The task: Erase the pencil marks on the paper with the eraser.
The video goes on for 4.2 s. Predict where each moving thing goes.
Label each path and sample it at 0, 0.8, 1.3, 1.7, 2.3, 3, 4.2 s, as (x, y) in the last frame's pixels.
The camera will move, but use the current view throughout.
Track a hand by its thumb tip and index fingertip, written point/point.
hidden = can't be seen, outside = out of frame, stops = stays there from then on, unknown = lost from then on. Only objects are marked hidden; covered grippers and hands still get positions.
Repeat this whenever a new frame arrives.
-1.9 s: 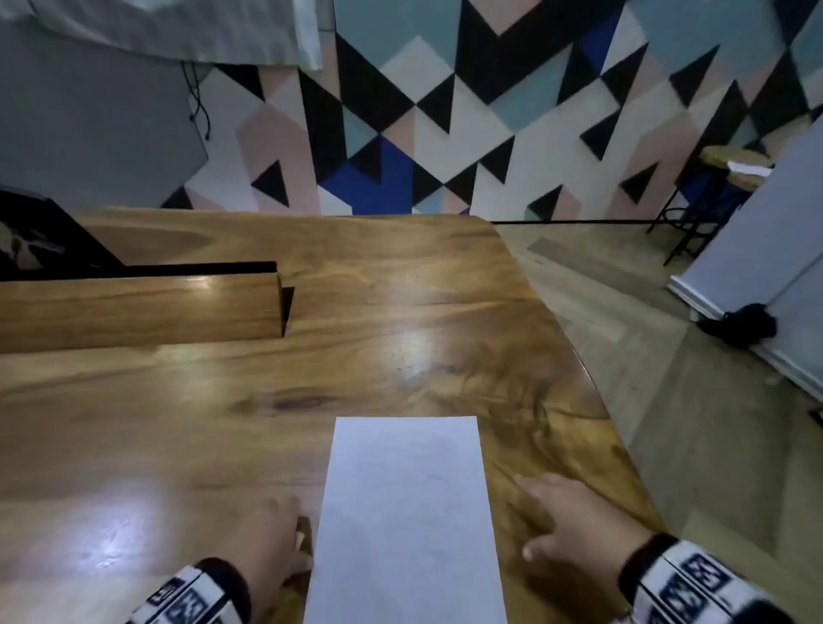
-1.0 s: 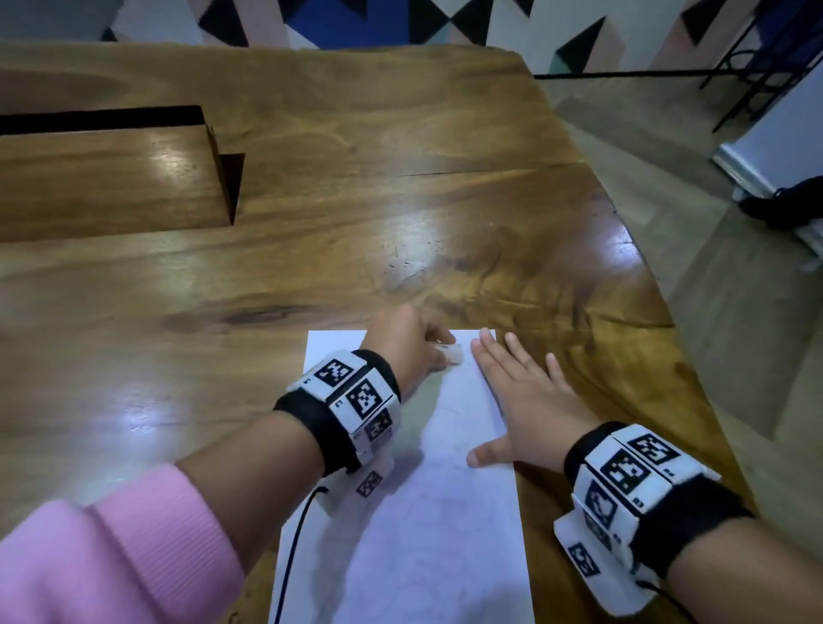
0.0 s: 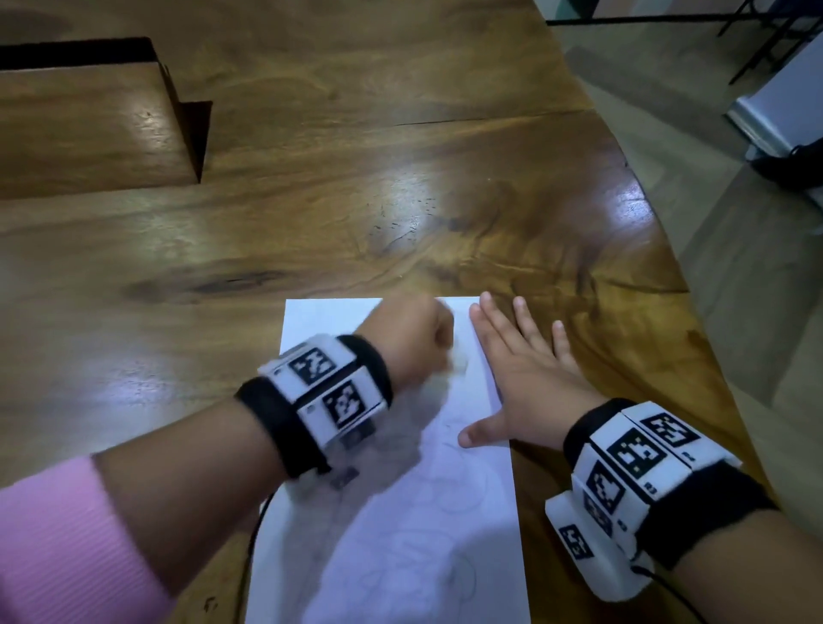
small white eraser: (457, 362) (429, 335) (434, 320) (436, 312) (424, 398) (430, 335) (419, 325)
left hand: (448, 351)/(450, 346) (425, 333)/(421, 326) (432, 319)/(432, 308) (432, 306)/(435, 302) (412, 381)/(421, 385) (429, 333)/(425, 325) (409, 322)/(412, 320)
right hand: (450, 443)/(471, 302) (448, 441)/(472, 300) (443, 438)/(445, 295) stops

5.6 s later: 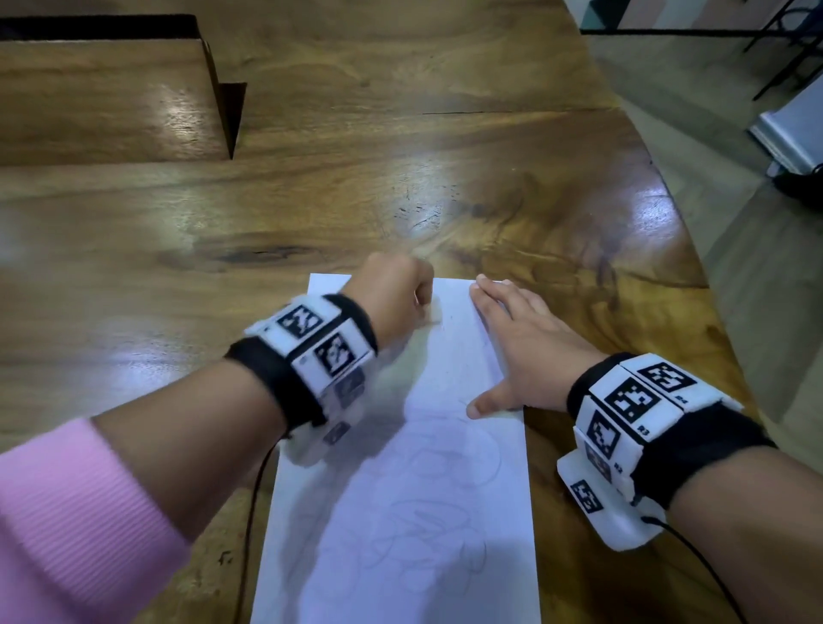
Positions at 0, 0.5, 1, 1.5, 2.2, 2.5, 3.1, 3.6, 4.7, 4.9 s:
small white eraser: (432, 311) (438, 314) (442, 381) (458, 323) (468, 373) (477, 409) (473, 402) (445, 398) (466, 370) (449, 383)
left hand: (416, 304)/(428, 307) (428, 307)/(434, 305) (430, 365)/(438, 371) (452, 321)/(458, 312) (459, 358)/(462, 359) (473, 391)/(474, 392) (459, 389)/(460, 395) (435, 376)/(440, 379) (459, 367)/(463, 373) (444, 375)/(446, 375)
right hand: (459, 415)/(470, 278) (459, 415)/(471, 278) (458, 414)/(470, 278) (474, 439)/(473, 282) (473, 439)/(475, 284) (474, 441)/(475, 284) (477, 451)/(476, 286) stops

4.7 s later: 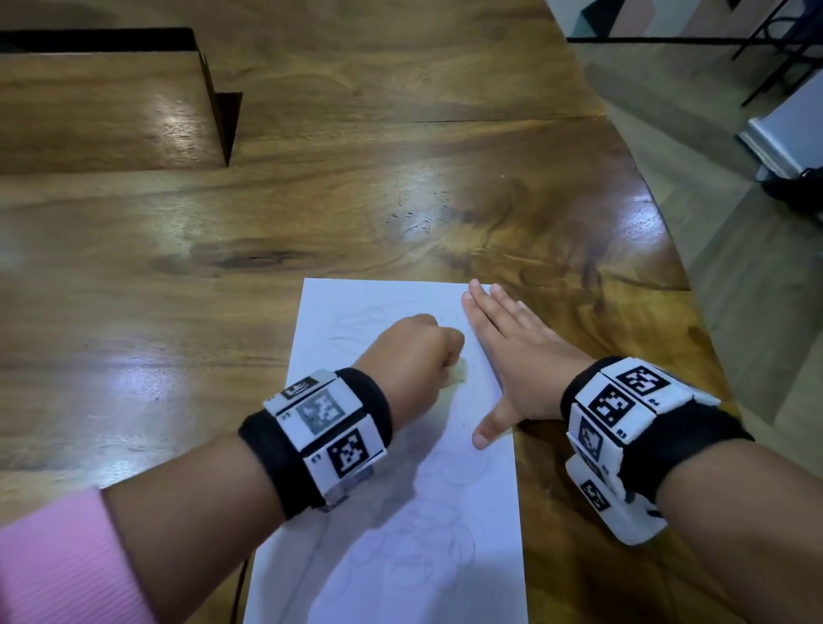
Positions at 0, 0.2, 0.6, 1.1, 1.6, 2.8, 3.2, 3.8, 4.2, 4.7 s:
small white eraser: (455, 372) (438, 384) (414, 376) (413, 291) (414, 316) (407, 336) (409, 316) (414, 298) (419, 303) (436, 304)
left hand: (449, 369)/(452, 374) (433, 377)/(435, 377) (410, 365)/(410, 366) (413, 292)/(412, 280) (404, 309)/(415, 307) (400, 327)/(406, 322) (403, 318)/(408, 309) (412, 303)/(412, 294) (418, 307)/(427, 294) (434, 300)/(437, 299)
right hand: (465, 448)/(466, 288) (465, 450)/(466, 287) (465, 443)/(464, 286) (424, 412)/(429, 282) (424, 413)/(429, 289) (403, 415)/(431, 282) (404, 414)/(433, 283) (400, 413)/(432, 282) (403, 416)/(453, 287) (393, 424)/(455, 289)

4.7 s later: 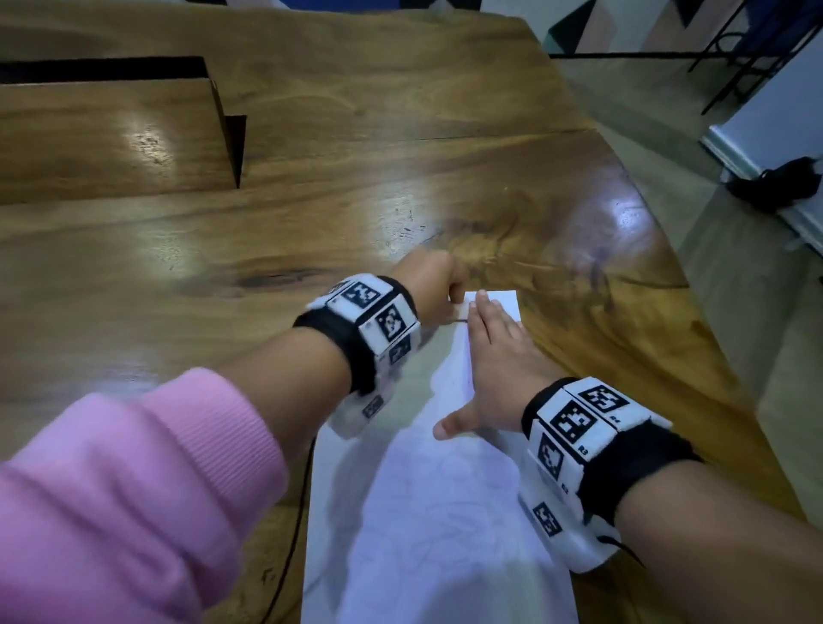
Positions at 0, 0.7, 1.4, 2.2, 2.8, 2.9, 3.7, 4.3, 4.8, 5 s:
small white eraser: (459, 311) (407, 346) (405, 317) (399, 337) (407, 327) (393, 372) (398, 387) (389, 320) (386, 329) (383, 380)
left hand: (457, 308)/(459, 307) (397, 352)/(402, 344) (406, 322)/(407, 311) (390, 337)/(399, 335) (393, 321)/(403, 321) (383, 367)/(393, 364) (392, 383)/(390, 379) (378, 320)/(388, 317) (378, 327)/(384, 327) (376, 374)/(382, 373)
right hand: (428, 431)/(474, 296) (428, 440)/(439, 305) (408, 426)/(422, 313) (407, 426)/(428, 307) (407, 423)/(433, 303) (407, 425)/(430, 305) (408, 425)/(425, 307) (406, 427)/(425, 308) (403, 429)/(410, 315) (405, 431)/(411, 315)

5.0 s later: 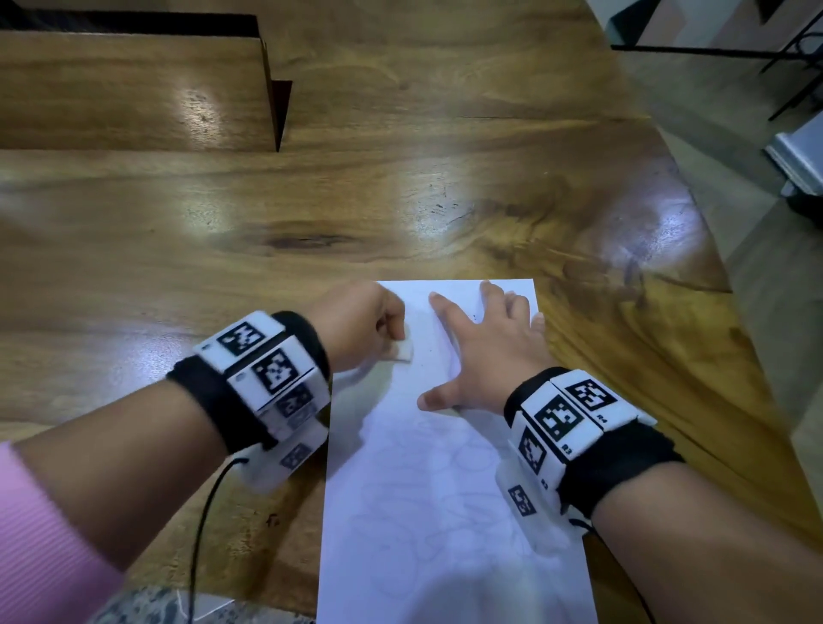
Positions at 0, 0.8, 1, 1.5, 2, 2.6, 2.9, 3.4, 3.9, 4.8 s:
small white eraser: (400, 350) (401, 350) (423, 321) (429, 376) (431, 318) (403, 386) (394, 395) (389, 394) (391, 331) (396, 303)
left hand: (394, 343)/(400, 343) (395, 346)/(399, 343) (417, 319)/(424, 317) (422, 361)/(429, 360) (428, 314)/(430, 312) (394, 363)/(404, 367) (385, 389)/(381, 394) (382, 390)/(387, 389) (374, 320)/(386, 323) (390, 299)/(393, 297)
right hand: (416, 403)/(434, 291) (414, 403)/(434, 291) (415, 400)/(446, 286) (414, 421)/(450, 286) (415, 419)/(454, 287) (415, 421)/(448, 288) (414, 420)/(448, 288) (413, 420)/(438, 285) (386, 395)/(418, 282) (385, 395)/(419, 282)

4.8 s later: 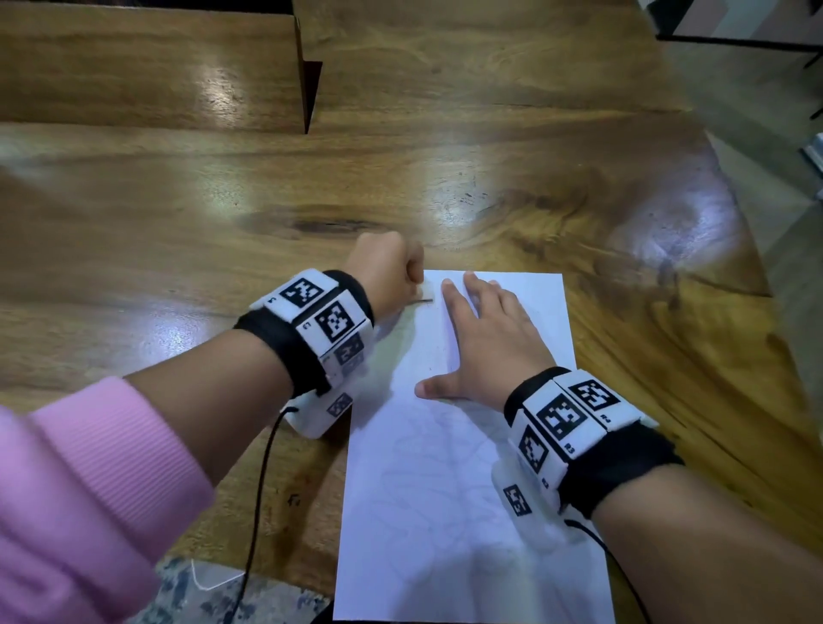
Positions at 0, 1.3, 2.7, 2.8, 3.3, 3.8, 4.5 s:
small white eraser: (423, 292) (395, 314) (416, 366) (419, 361) (424, 316) (449, 308) (466, 326)
left hand: (417, 288)/(419, 285) (393, 314)/(392, 312) (402, 357)/(413, 361) (410, 351)/(419, 352) (415, 316)/(422, 310) (440, 307)/(448, 298) (459, 323)/(466, 323)
right hand: (408, 383)/(446, 271) (410, 385)/(432, 276) (409, 388)/(448, 273) (410, 392)/(448, 273) (427, 425)/(447, 279) (440, 392)/(495, 272) (474, 446)/(485, 292)

